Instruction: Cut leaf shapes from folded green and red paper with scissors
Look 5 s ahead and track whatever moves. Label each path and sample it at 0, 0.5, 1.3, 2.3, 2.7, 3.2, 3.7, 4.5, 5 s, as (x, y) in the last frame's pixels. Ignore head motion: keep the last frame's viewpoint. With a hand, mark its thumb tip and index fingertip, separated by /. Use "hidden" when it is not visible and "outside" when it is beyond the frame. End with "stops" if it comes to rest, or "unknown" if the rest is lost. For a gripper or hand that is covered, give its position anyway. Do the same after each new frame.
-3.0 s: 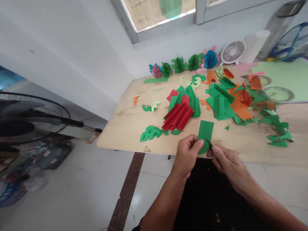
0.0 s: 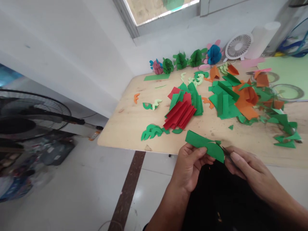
folded green paper piece: (206, 144) (213, 149) (213, 149) (215, 148) (216, 148) (216, 148) (216, 148) (216, 149) (213, 150)
small dark scissors: (227, 152) (223, 150) hidden hidden (222, 161) (222, 161) (221, 161) hidden hidden
left hand: (208, 148)/(208, 147) (218, 154)/(216, 153) (214, 149)/(211, 152) (214, 148)/(212, 150) (215, 147)/(213, 150) (216, 148)/(213, 150) (216, 148)/(214, 151) (215, 149)/(212, 151) (212, 145)/(210, 148)
right hand: (228, 154)/(231, 172) (223, 155)/(228, 173) (217, 152)/(222, 170) (218, 152)/(223, 170) (218, 151)/(222, 170) (218, 150)/(225, 170) (219, 150)/(224, 169) (220, 151)/(227, 174) (215, 155)/(222, 171)

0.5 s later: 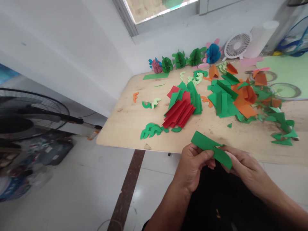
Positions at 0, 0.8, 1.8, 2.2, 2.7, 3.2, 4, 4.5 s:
small dark scissors: (221, 148) hidden hidden (221, 159) (220, 158) (219, 158) hidden hidden
left hand: (216, 151)/(214, 151) (212, 147)/(210, 150) (213, 145)/(211, 148) (214, 145)/(212, 148) (214, 146)/(212, 148) (214, 146)/(213, 149) (214, 147)/(211, 149) (210, 143)/(209, 146)
right hand: (222, 152)/(226, 170) (216, 150)/(221, 167) (216, 149)/(221, 168) (217, 149)/(221, 167) (216, 148)/(224, 167) (218, 148)/(222, 167) (218, 148)/(225, 171) (213, 152)/(220, 169)

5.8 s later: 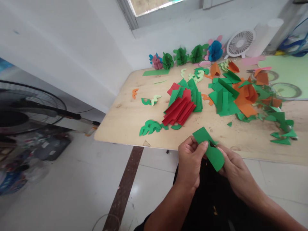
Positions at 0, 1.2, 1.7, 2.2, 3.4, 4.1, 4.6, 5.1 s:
folded green paper piece: (210, 148) (207, 152) (208, 150) (208, 149) (211, 153) (211, 155) (211, 156) (211, 158)
left hand: (210, 142)/(207, 144) (210, 142)/(205, 146) (210, 141)/(207, 146) (210, 140)/(206, 145) (212, 142)/(208, 147) (211, 141)/(208, 146) (212, 143)/(208, 148) (213, 144)/(209, 149)
right hand: (213, 148)/(215, 162) (214, 148)/(220, 165) (214, 147)/(221, 164) (214, 146)/(221, 165) (215, 146)/(222, 163) stops

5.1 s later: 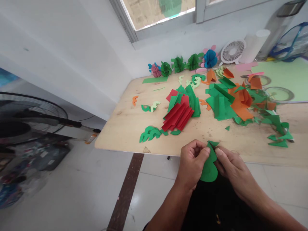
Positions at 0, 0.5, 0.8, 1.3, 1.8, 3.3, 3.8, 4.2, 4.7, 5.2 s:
folded green paper piece: (210, 163) (210, 159) (203, 146) (205, 143) (200, 135) (202, 138) stops
small dark scissors: (215, 151) (215, 146) (215, 145) (227, 141) (222, 152) (216, 150) (215, 149) (215, 150) (214, 148) (214, 147)
left hand: (211, 149)/(208, 154) (211, 144)/(208, 149) (199, 135)/(197, 139) (202, 144)/(199, 146) (198, 138)/(195, 137) (203, 141)/(201, 140) (206, 140)/(208, 143) (206, 140)/(210, 144) (205, 139)/(209, 143) (204, 138)/(203, 142)
right hand: (214, 149)/(221, 165) (216, 145)/(222, 161) (214, 148)/(212, 155) (213, 144)/(217, 146) (222, 148)/(216, 158) (216, 147)/(216, 164) (216, 149)/(215, 165) (215, 147)/(213, 162) stops

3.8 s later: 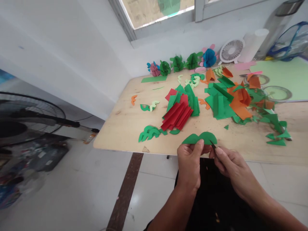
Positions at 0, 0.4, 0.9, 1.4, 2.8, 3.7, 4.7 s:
folded green paper piece: (201, 137) (200, 138) (200, 137) (201, 137) (208, 139) (206, 136) (206, 136)
small dark scissors: (214, 148) (214, 149) (212, 147) (213, 146) (214, 142) (211, 143) (211, 142)
right hand: (215, 148)/(214, 164) (214, 146)/(212, 161) (213, 146)/(213, 161) (213, 145)/(213, 160) (214, 140)/(220, 158) (212, 143)/(219, 162) (212, 143)/(219, 161)

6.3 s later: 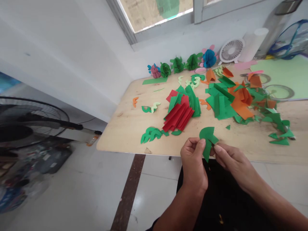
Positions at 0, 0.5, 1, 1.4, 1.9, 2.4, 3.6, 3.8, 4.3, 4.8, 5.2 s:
folded green paper piece: (208, 141) (208, 141) (208, 142) (209, 142) (210, 145) (210, 145) stops
right hand: (213, 145)/(221, 163) (214, 145)/(213, 159) (214, 145)/(216, 160) (213, 145)/(223, 161) (215, 147)/(223, 163) (214, 145)/(224, 163) (214, 146)/(217, 162) (213, 147)/(218, 163) (212, 147)/(219, 163) (213, 146)/(220, 162) (214, 146)/(222, 164)

